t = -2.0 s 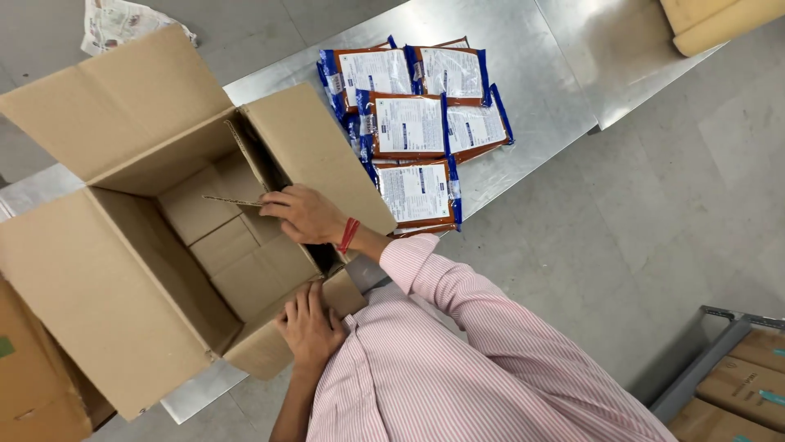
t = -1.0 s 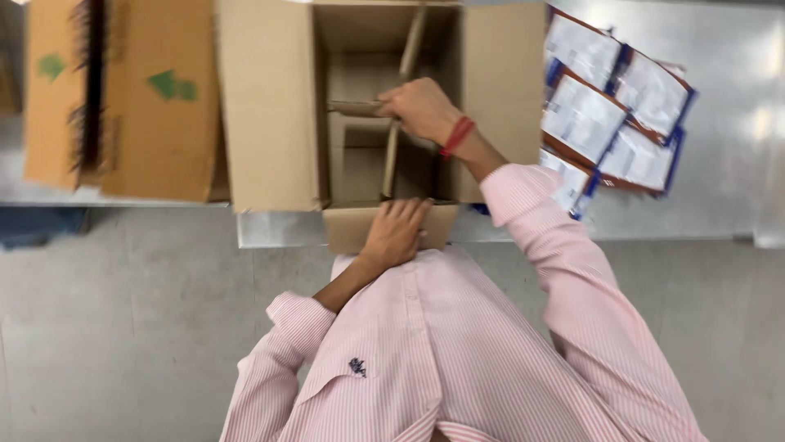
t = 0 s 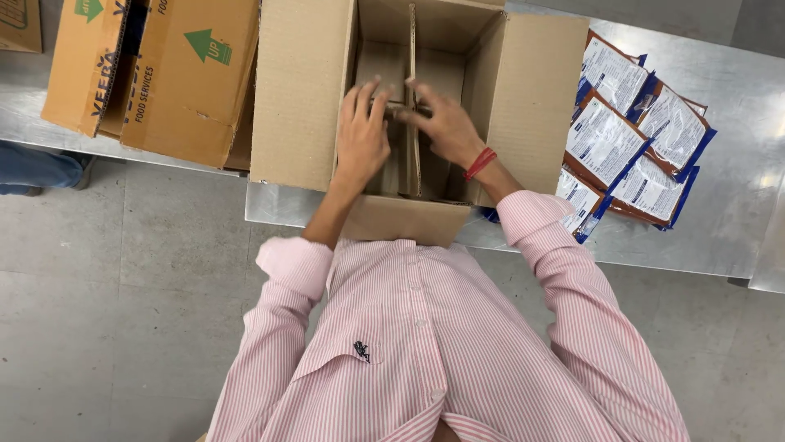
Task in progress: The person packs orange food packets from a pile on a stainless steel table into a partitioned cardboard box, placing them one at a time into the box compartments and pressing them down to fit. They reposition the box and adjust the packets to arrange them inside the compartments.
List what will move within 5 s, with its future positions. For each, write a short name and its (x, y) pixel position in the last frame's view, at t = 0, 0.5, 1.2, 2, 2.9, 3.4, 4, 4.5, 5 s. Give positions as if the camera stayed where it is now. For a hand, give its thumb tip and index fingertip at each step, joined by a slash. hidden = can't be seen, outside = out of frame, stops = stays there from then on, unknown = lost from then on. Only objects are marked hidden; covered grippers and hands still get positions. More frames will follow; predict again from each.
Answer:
cross-shaped cardboard divider: (411, 108) (417, 109) (351, 114) stops
orange sauce packet with blue ends: (574, 203) (574, 203) (574, 203) (574, 203) (574, 203) (574, 203) (574, 203) (495, 220) (493, 223)
left hand: (384, 121)/(387, 95) (361, 121)/(378, 108) (392, 174)/(394, 170) (422, 191)/(412, 179) (412, 176)/(400, 185) (384, 175)/(374, 187) (347, 201)/(339, 195) (368, 211)/(355, 201) (465, 280)/(471, 267)
right hand: (428, 129)/(402, 121) (467, 115)/(450, 104) (447, 194)/(444, 189) (442, 196)/(442, 190) (439, 201)/(442, 202) (450, 212)/(449, 207) (533, 216)/(566, 209) (526, 222)/(520, 229) (518, 221)/(515, 218)

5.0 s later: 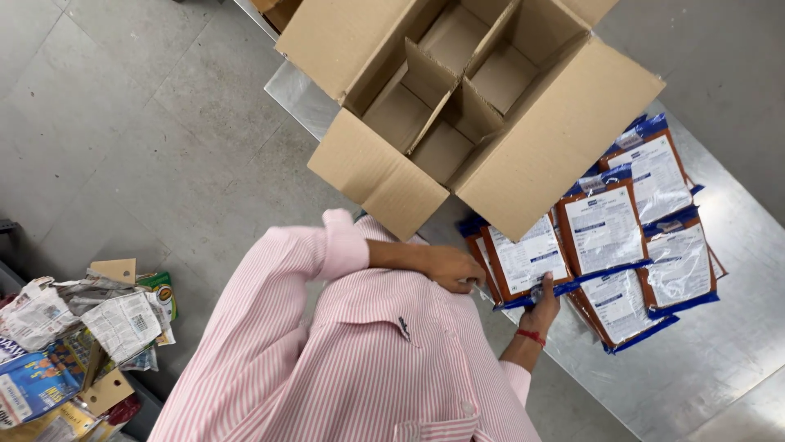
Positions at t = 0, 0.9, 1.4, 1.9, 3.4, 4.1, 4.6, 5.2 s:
open brown cardboard box: (464, 76) (479, 80) (462, 92) stops
orange sauce packet with blue ends: (529, 255) (585, 277) (581, 295) (595, 297) (574, 287) (568, 286) stops
left hand: (468, 289)/(481, 282) (508, 231)/(498, 224) (493, 239)/(491, 237) (517, 304)/(508, 298) (504, 270)/(485, 254) (499, 271)/(476, 254) stops
right hand: (549, 273)/(548, 270) (593, 304)/(588, 300) (577, 316)/(575, 319) unknown

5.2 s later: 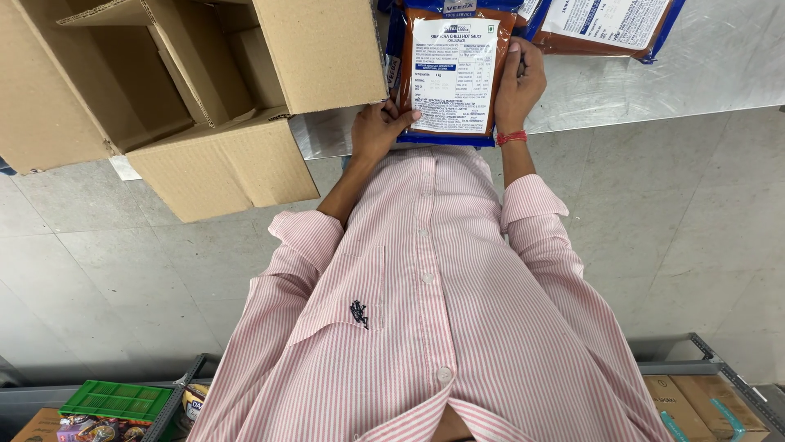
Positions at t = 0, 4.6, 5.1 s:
orange sauce packet with blue ends: (453, 74) (471, 60) (469, 52)
left hand: (421, 117)/(397, 123) (430, 102)/(401, 109) (427, 94)/(399, 102)

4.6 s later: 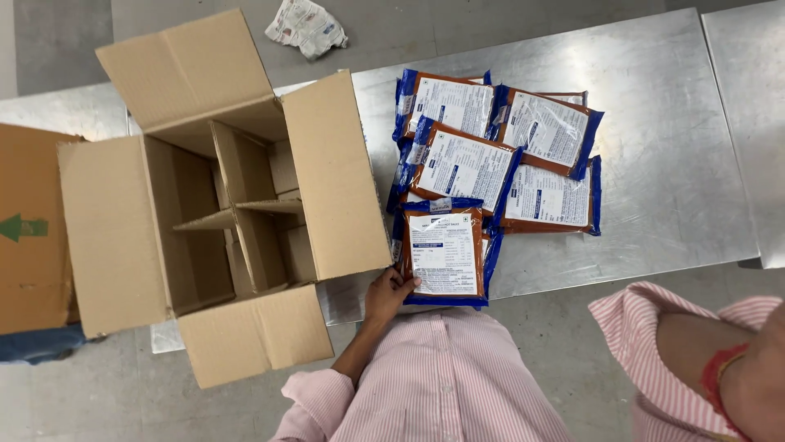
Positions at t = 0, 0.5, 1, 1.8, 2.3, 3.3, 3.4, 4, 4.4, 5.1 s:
orange sauce packet with blue ends: (443, 253) (442, 248) (440, 245) (452, 236) (452, 236) (452, 236) (452, 236) (452, 236) (466, 235) (466, 240)
left hand: (422, 282)/(401, 288) (420, 276)/(400, 282) (419, 270)/(401, 277) (411, 282)/(408, 273) (342, 238)/(343, 240) (365, 234)/(354, 233) stops

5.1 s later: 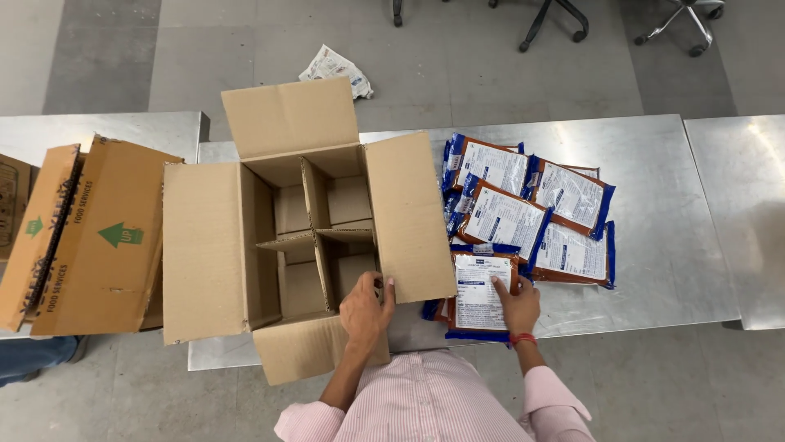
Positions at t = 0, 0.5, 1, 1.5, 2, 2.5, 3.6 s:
orange sauce packet with blue ends: (482, 292) (476, 299) (502, 296) (447, 298) (242, 321) (251, 285) (240, 293)
left hand: (390, 281)/(378, 279) (388, 282)/(376, 281) (387, 278)/(378, 272) (351, 288)/(354, 251) (294, 295)/(286, 268) (292, 254)/(300, 239) (317, 285)/(295, 259)
right hand: (493, 279)/(518, 279) (480, 286)/(485, 283) (520, 282)/(520, 285) (508, 267)/(509, 256) (308, 288)/(317, 255) (311, 254)/(323, 237) (320, 231)/(320, 231)

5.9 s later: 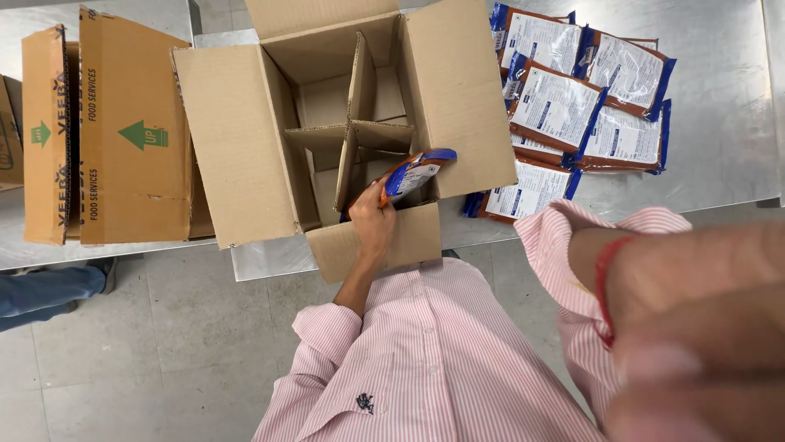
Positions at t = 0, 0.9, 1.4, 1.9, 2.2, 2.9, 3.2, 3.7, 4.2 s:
open brown cardboard box: (347, 123) (347, 123) (347, 123) (347, 123) (347, 123) (347, 123) (347, 123) (368, 150) (354, 161)
orange sauce packet with blue ends: (411, 179) (381, 176) (410, 156) (416, 158) (416, 164) (418, 171) (412, 181) (409, 198) (399, 205)
orange sauce packet with blue ends: (530, 193) (530, 193) (530, 193) (530, 193) (530, 193) (530, 193) (530, 193) (542, 212) (545, 215)
left hand: (382, 198)/(385, 176) (371, 194)/(371, 171) (407, 210)/(401, 167) (394, 129)/(420, 140) (398, 131)/(429, 149) (403, 140)/(422, 156) (394, 155)/(420, 174) (401, 164)/(420, 185) (393, 185)/(395, 200)

